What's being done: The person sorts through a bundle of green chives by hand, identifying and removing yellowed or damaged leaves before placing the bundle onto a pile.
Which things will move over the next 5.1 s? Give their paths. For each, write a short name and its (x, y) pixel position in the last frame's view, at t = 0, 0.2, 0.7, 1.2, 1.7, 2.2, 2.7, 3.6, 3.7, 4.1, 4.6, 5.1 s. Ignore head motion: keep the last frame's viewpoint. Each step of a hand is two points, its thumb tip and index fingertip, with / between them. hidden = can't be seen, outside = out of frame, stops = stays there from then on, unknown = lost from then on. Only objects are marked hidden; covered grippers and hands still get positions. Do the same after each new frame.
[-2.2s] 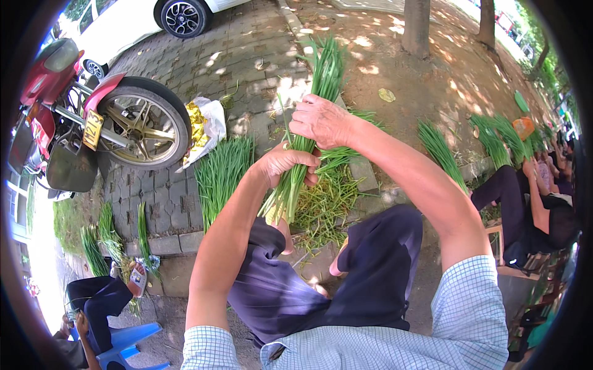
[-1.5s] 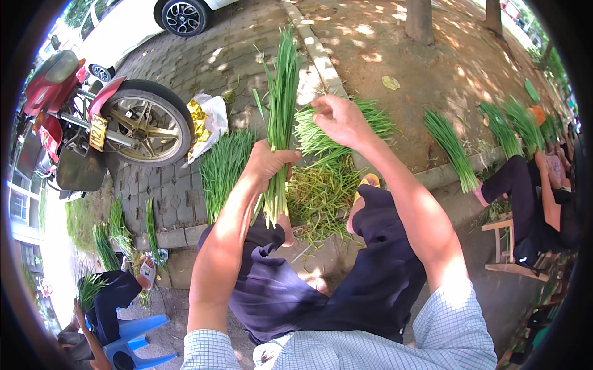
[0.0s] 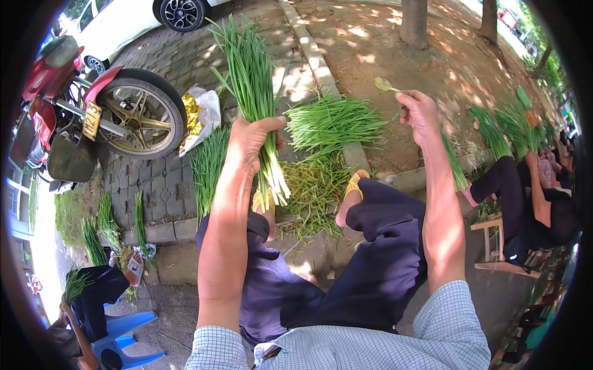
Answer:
bundle of green chives: (256, 104) (249, 108) (255, 109) (293, 104) (282, 94) (277, 86) (273, 84) (266, 88) (270, 86) (282, 87) (267, 89) (262, 91)
left hand: (282, 116)/(276, 118) (274, 116)/(267, 120) (281, 120)/(276, 121) (318, 118)/(311, 120) (309, 100)/(301, 101) (307, 103)/(300, 104) (297, 102)/(299, 98) (298, 108)/(291, 102) (298, 109)/(288, 96) (308, 108)/(295, 96) (294, 101)/(281, 94) (288, 103)/(276, 95)
right hand: (399, 93)/(399, 95) (376, 112)/(377, 113) (357, 131)/(353, 128) (348, 162)/(344, 154) (306, 153)/(301, 150) (286, 169)/(289, 153) (290, 167)/(283, 163) (302, 140)/(315, 125) (294, 148)/(304, 134) (297, 147)/(301, 145) (296, 164)/(301, 167) (295, 182)/(298, 180)

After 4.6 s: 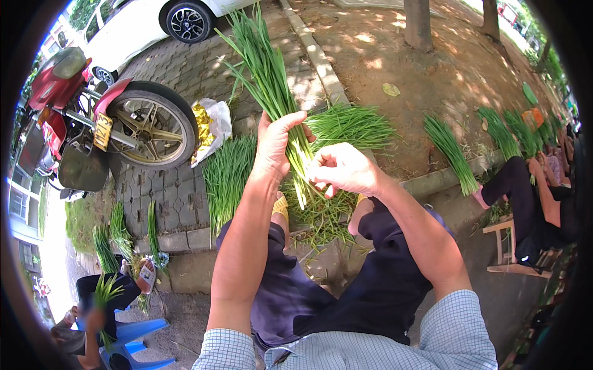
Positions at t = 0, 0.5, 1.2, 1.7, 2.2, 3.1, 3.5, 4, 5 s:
bundle of green chives: (277, 102) (273, 103) (287, 104) (320, 110) (320, 120) (304, 124) (295, 116) (324, 112) (295, 114)
left hand: (304, 113)/(292, 106) (299, 115)/(287, 106) (310, 127)/(300, 115) (341, 157)/(332, 133) (325, 166)/(322, 148) (316, 164)/(311, 146) (317, 154)/(306, 138) (326, 165)/(321, 145) (318, 158)/(306, 133)
right hand: (309, 175)/(313, 177) (308, 193)/(311, 190) (314, 132)/(319, 136) (329, 128)/(323, 131) (350, 107)/(359, 92) (374, 109)/(372, 109) (346, 173)/(343, 172) (324, 118)/(326, 125) (349, 116)/(349, 110)

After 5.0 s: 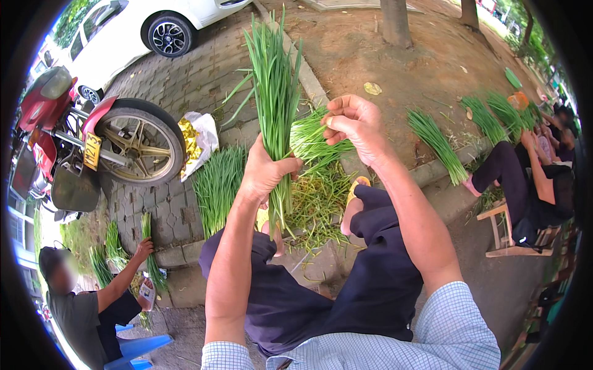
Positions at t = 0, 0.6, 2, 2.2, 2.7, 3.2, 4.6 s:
bundle of green chives: (276, 120) (275, 124) (279, 127) (281, 128) (274, 124) (308, 113) (313, 105)
left hand: (302, 162)/(289, 138) (292, 163)/(281, 142) (295, 164)/(286, 143) (297, 163)/(288, 143) (304, 157)/(286, 140) (323, 171)/(317, 152) (293, 176)/(299, 166)
right hand: (329, 118)/(328, 112) (332, 126)/(326, 117) (319, 145)/(317, 139) (322, 130)/(323, 128) (317, 158)/(314, 152) (303, 150)/(293, 142) (326, 114)/(322, 97)

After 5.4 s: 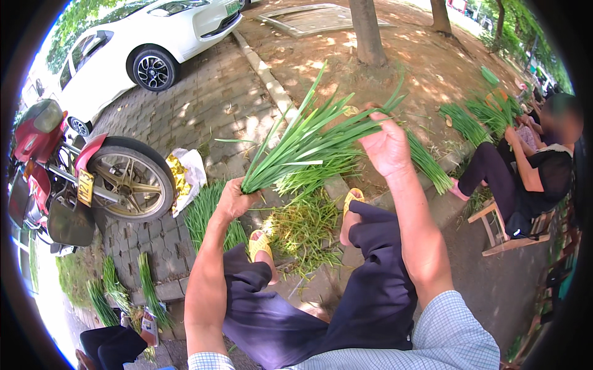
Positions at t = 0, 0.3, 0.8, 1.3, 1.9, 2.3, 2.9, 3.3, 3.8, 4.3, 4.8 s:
bundle of green chives: (296, 150) (292, 146) (276, 143) (279, 147) (284, 151) (283, 150) (282, 150) (281, 150) (281, 150) (270, 147) (275, 148)
left hand: (261, 193)/(263, 188) (255, 194)/(259, 188) (252, 193)/(253, 189) (247, 195)/(249, 190) (248, 196)/(251, 190) (247, 193)/(251, 187) (244, 196)/(247, 189) stops
right hand: (375, 114)/(367, 106) (399, 105)/(386, 104) (439, 106)/(432, 102) (372, 140)/(370, 125) (369, 141)/(367, 130) (372, 142)/(366, 135) (370, 147)/(365, 140) (369, 141)/(367, 135) (369, 137)/(369, 131) (375, 127)/(368, 125) (329, 189)/(329, 188)

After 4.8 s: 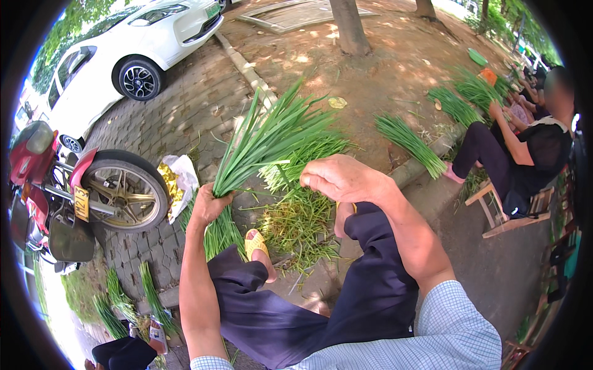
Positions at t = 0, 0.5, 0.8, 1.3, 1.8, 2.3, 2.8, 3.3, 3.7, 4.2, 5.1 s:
bundle of green chives: (257, 146) (265, 147) (270, 148) (266, 143) (268, 144) (269, 146) (271, 146) (276, 139) (264, 142) (266, 145) (274, 147)
left hand: (230, 197)/(232, 192) (234, 196)/(237, 192) (237, 196)/(240, 191) (237, 196)/(239, 192) (241, 194)/(239, 193) (240, 195)/(240, 193) (241, 194)/(240, 191) (245, 189)/(246, 185) (238, 191)/(239, 187) (238, 192)/(240, 188) (240, 194)/(244, 188)
right hand: (309, 183)/(310, 182) (316, 140)/(315, 136) (313, 139)/(311, 135) (313, 149)/(314, 151) (316, 149)/(312, 147) (313, 150)/(311, 152) (319, 141)/(319, 144) (331, 128)/(329, 126) (353, 115)/(349, 112) (326, 135)/(326, 127) (319, 142)/(321, 140)

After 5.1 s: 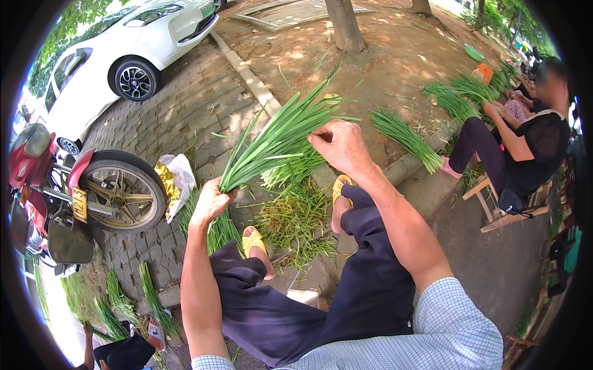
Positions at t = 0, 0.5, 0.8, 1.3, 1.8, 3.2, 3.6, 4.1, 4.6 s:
bundle of green chives: (269, 143) (262, 135) (251, 137) (258, 139) (259, 147) (268, 151) stops
left hand: (235, 191)/(240, 185) (236, 191)/(241, 184) (234, 190)/(237, 183) (227, 186)/(228, 177) (218, 185)/(221, 176) (224, 185)/(227, 179) (221, 184)/(222, 174) stops
right hand: (312, 137)/(315, 135) (323, 117)/(325, 120) (313, 142)/(315, 146) (305, 199)/(303, 197) (320, 158)/(319, 156) (318, 133)/(321, 131) (338, 110)/(338, 110) (326, 128)/(324, 118) (319, 130)/(318, 121)

